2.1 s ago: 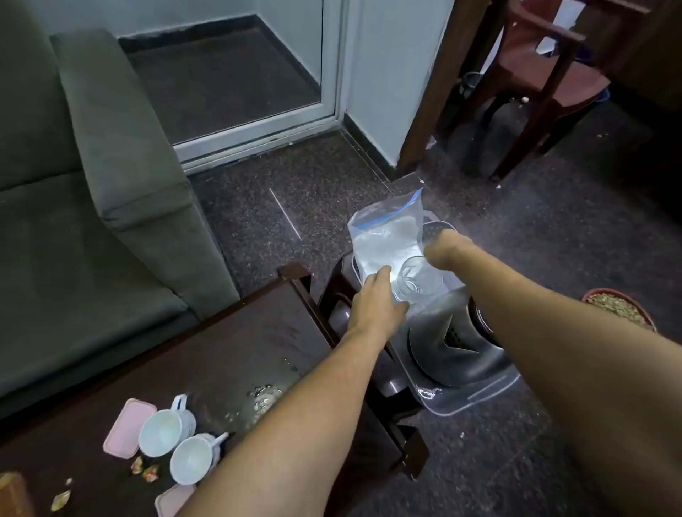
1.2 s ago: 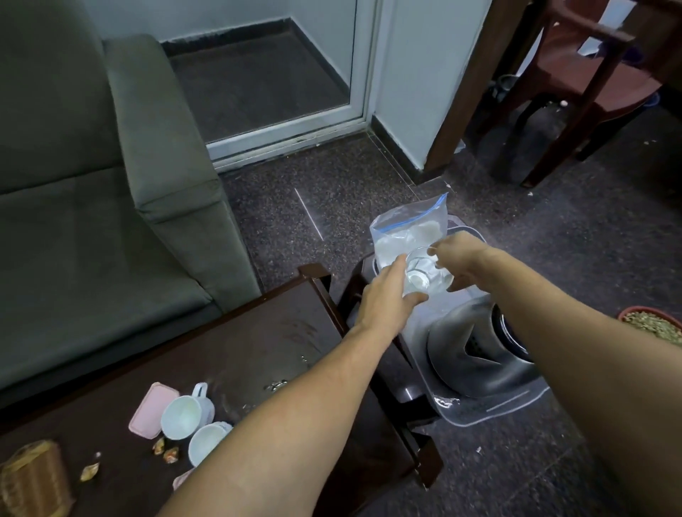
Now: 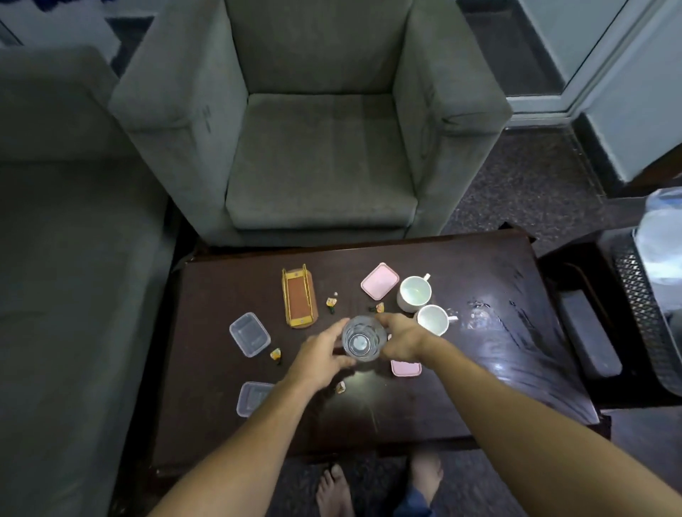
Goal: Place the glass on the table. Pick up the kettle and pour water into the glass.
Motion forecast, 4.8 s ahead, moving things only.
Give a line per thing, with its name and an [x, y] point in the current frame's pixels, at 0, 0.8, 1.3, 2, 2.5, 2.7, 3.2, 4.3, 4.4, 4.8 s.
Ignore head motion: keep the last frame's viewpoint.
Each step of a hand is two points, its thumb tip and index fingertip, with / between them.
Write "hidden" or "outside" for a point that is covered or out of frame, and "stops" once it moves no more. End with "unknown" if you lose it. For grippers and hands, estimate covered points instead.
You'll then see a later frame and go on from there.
steel kettle with black handle: [676, 328] [676, 328] [676, 328] [676, 328] [676, 328] [676, 328] outside outside stops
left hand: [354, 369]/[349, 321] [345, 363]/[334, 315] [410, 267]/[402, 243] outside outside outside outside outside outside outside
right hand: [368, 356]/[363, 334] [363, 352]/[360, 329] [457, 304]/[450, 284] outside outside outside outside outside outside outside

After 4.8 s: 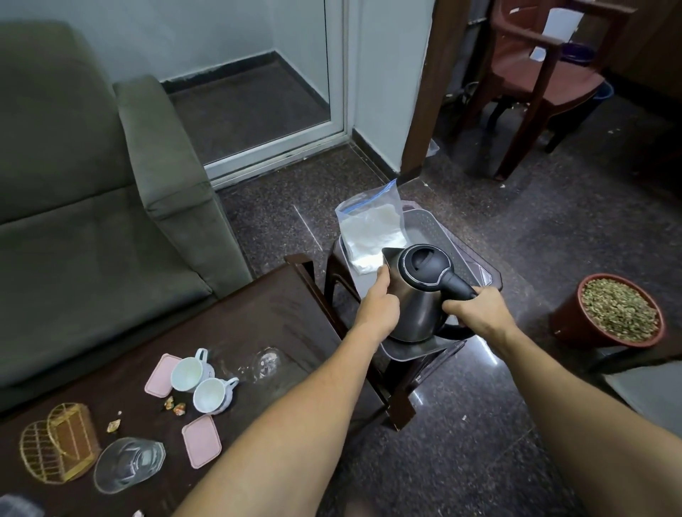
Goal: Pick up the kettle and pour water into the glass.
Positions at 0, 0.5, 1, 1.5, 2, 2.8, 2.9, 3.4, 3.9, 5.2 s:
steel kettle with black handle: [419, 292] [407, 263] [297, 249] [133, 327] [100, 421] [155, 478] [161, 479] [176, 485] [181, 482] [182, 480]
left hand: [390, 303]/[386, 264] [367, 279]/[368, 236] [236, 282]/[233, 226] [22, 399]/[41, 322] outside/[1, 437] outside/[94, 500] outside/[103, 505] outside/[123, 502] outside/[133, 502] outside/[136, 511]
right hand: [447, 311]/[455, 311] [436, 282]/[448, 283] [321, 265]/[327, 262] [122, 349]/[161, 342] [67, 462]/[109, 446] [120, 515]/[145, 516] outside/[150, 514] outside/[159, 509] [129, 510]/[154, 503] [125, 496]/[149, 486]

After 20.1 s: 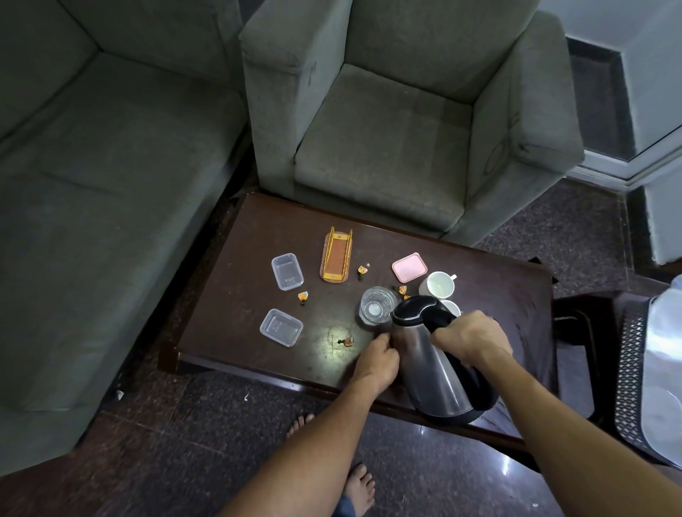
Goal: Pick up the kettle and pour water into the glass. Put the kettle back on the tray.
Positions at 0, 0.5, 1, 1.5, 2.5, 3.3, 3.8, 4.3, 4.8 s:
steel kettle with black handle: [432, 356] [430, 354] [451, 342] [559, 346] outside outside outside outside outside
left hand: [389, 357]/[401, 348] [387, 355]/[399, 346] [412, 329]/[429, 314] [502, 312]/[531, 307] outside outside outside outside outside
right hand: [441, 338]/[451, 344] [441, 337]/[450, 344] [495, 371]/[513, 374] [634, 399]/[651, 405] outside outside outside outside outside

